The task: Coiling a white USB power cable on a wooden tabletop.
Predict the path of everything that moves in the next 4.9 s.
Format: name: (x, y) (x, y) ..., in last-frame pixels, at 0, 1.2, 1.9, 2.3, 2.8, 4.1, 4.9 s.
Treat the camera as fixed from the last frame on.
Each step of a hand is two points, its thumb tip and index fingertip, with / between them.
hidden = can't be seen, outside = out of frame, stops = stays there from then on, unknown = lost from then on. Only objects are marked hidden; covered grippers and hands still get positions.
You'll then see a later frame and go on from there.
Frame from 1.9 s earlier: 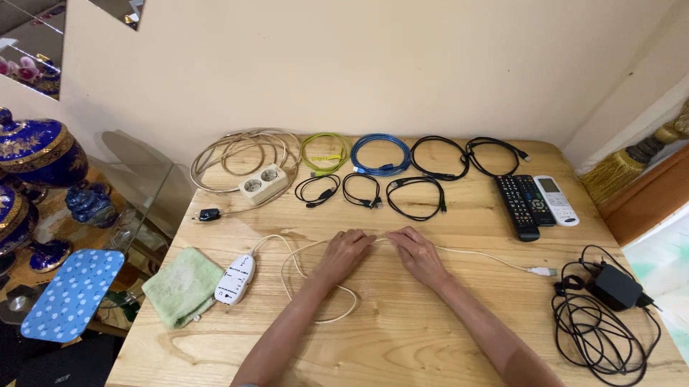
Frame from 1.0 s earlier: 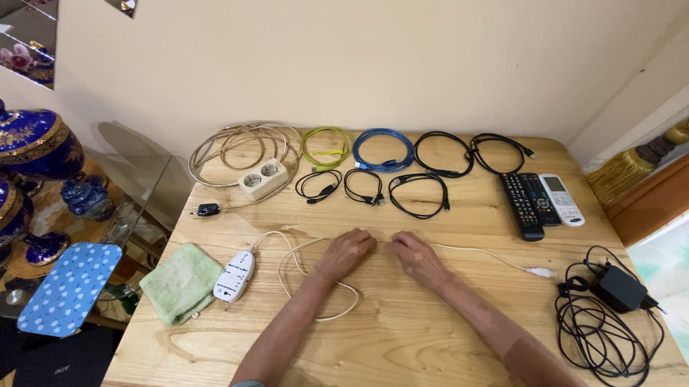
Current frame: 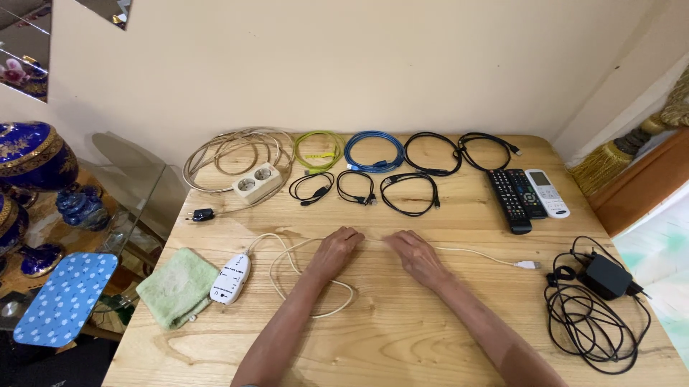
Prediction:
white USB cable with attached oval adapter: (229, 278) (231, 280) (211, 284) (210, 290) (213, 293) (341, 281) (350, 291)
left hand: (352, 246)/(361, 237) (352, 247)/(360, 238) (260, 226)/(264, 215) (252, 254)/(249, 241) (258, 255)/(256, 253) (306, 274)/(300, 278) (301, 266)/(295, 269)
right hand: (399, 251)/(385, 239) (425, 251)/(413, 243) (465, 255)/(454, 243) (374, 244)/(367, 234) (361, 237)/(350, 226) (407, 292)/(410, 283) (409, 311)/(412, 307)

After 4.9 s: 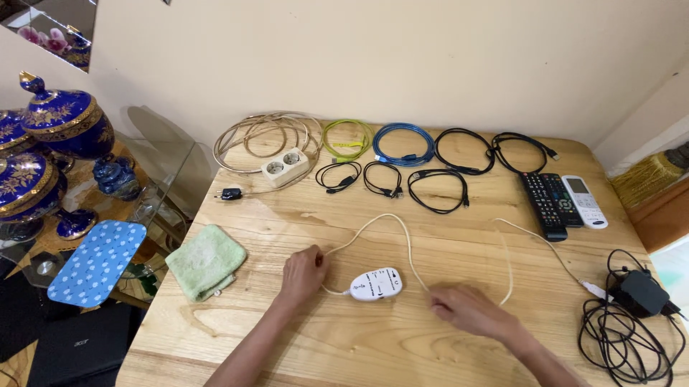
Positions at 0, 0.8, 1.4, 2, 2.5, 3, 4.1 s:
white USB cable with attached oval adapter: (376, 284) (387, 284) stops
left hand: (328, 256)/(321, 258) (335, 262)/(328, 260) (333, 259)/(326, 257) (337, 262)/(329, 260) (337, 262)/(329, 260) (337, 264)/(330, 263) (358, 243)/(358, 239)
right hand: (435, 310)/(438, 306) (363, 246)/(357, 235) (358, 245)/(358, 239) (353, 238)/(354, 229) (365, 235)/(369, 233) (388, 233)/(388, 221) (417, 224)/(417, 224)

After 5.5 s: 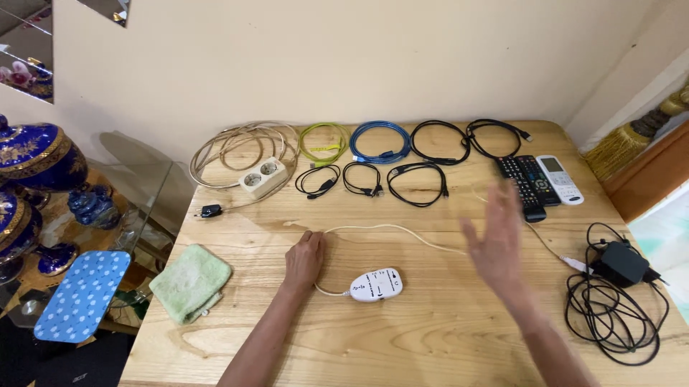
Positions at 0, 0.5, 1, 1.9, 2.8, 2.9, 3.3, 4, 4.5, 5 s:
left hand: (324, 237)/(321, 237) (324, 238)/(322, 236) (323, 237)/(320, 235) (323, 237)/(320, 235) (324, 235)/(321, 233) (325, 236)/(323, 231) (332, 235)/(333, 226) (332, 233)/(334, 226) (332, 235)/(334, 227) (341, 249)/(348, 239)
right hand: (461, 218)/(496, 182) (532, 246)/(548, 232) (480, 211)/(484, 199) (601, 217)/(599, 215) (473, 241)/(472, 227) (444, 241)/(442, 228) (391, 231)/(388, 220) (377, 233)/(375, 224) (377, 230)/(377, 224) (381, 223)/(384, 223)

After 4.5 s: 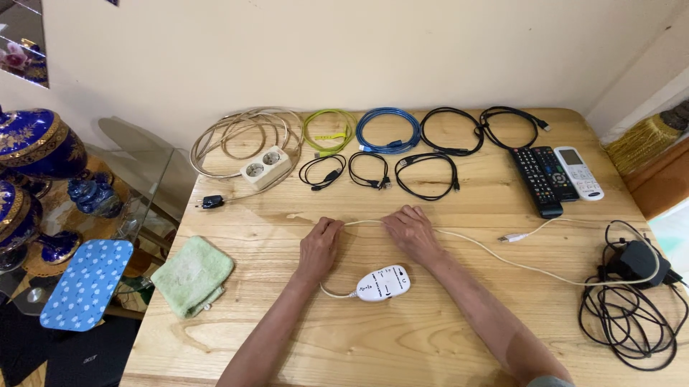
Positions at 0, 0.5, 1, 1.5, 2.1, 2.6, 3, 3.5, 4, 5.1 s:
left hand: (339, 230)/(341, 222) (348, 245)/(355, 235) (344, 238)/(347, 230) (340, 236)/(342, 229) (342, 236)/(342, 231) (324, 221)/(325, 218) (339, 236)/(336, 230) (337, 242)/(329, 242) (336, 238)/(334, 237) (325, 230)/(325, 228)
right hand: (385, 225)/(385, 219) (390, 218)/(392, 218) (391, 226)/(386, 219) (410, 227)/(407, 214) (406, 230)/(411, 213) (453, 234)/(454, 223) (441, 248)/(444, 232) (372, 236)/(368, 225) (359, 230)/(357, 226) (396, 221)/(394, 212)

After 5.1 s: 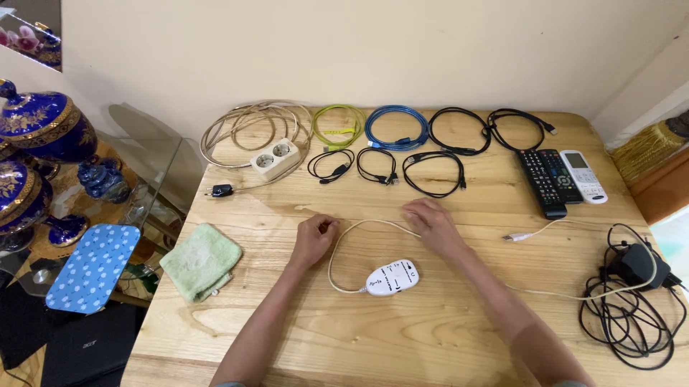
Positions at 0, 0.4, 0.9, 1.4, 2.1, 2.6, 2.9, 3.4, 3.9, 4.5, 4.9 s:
white USB cable with attached oval adapter: (392, 277) (390, 276) (389, 275) (388, 276) (381, 275) (380, 274) (380, 276) (384, 274) (382, 275) (381, 273) (380, 268)
left hand: (334, 222)/(335, 221) (338, 232)/(337, 227) (335, 241)/(329, 240) (337, 242)/(337, 231) (343, 241)/(343, 235) (320, 235)/(314, 243) (333, 252)/(320, 256) (329, 248)/(328, 235) (322, 245)/(325, 236) (322, 245)/(326, 236) (326, 241)/(328, 232)
right hand: (407, 216)/(404, 207) (442, 225)/(439, 215) (363, 231)/(356, 223) (355, 226)/(351, 222) (361, 226)/(353, 222) (389, 242)/(385, 228) (383, 297)/(377, 261) (381, 231)/(373, 217) (383, 227)/(378, 222) (387, 228)/(383, 225) (415, 211)/(412, 204)

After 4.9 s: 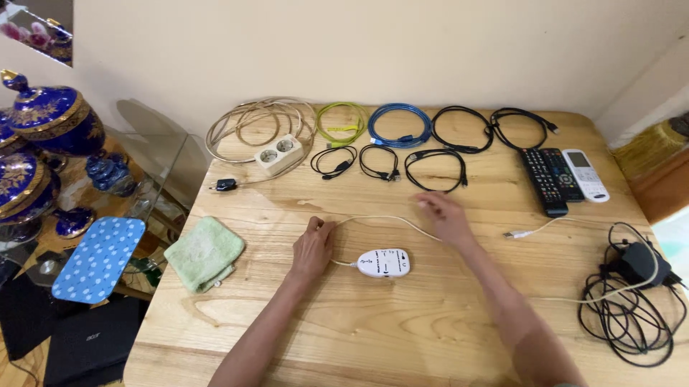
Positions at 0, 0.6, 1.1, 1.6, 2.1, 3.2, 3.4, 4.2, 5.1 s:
white USB cable with attached oval adapter: (383, 262) (388, 263) (390, 263) (391, 262) (393, 265) (393, 265) (392, 266) (394, 265) (374, 248)
left hand: (330, 234)/(333, 225) (393, 224)/(407, 215) (412, 225)/(413, 220) (417, 228)/(415, 226) (417, 232)/(416, 229) (413, 227)/(411, 225) (412, 224)/(408, 223) (374, 259)/(377, 250) (384, 262)/(376, 241)
right hand: (420, 206)/(416, 199) (441, 242)/(438, 231) (441, 238)/(441, 231) (444, 227)/(452, 233) (439, 230)/(446, 232) (462, 225)/(461, 221) (482, 227)/(477, 222) (455, 235)/(460, 224) (449, 235)/(455, 235)

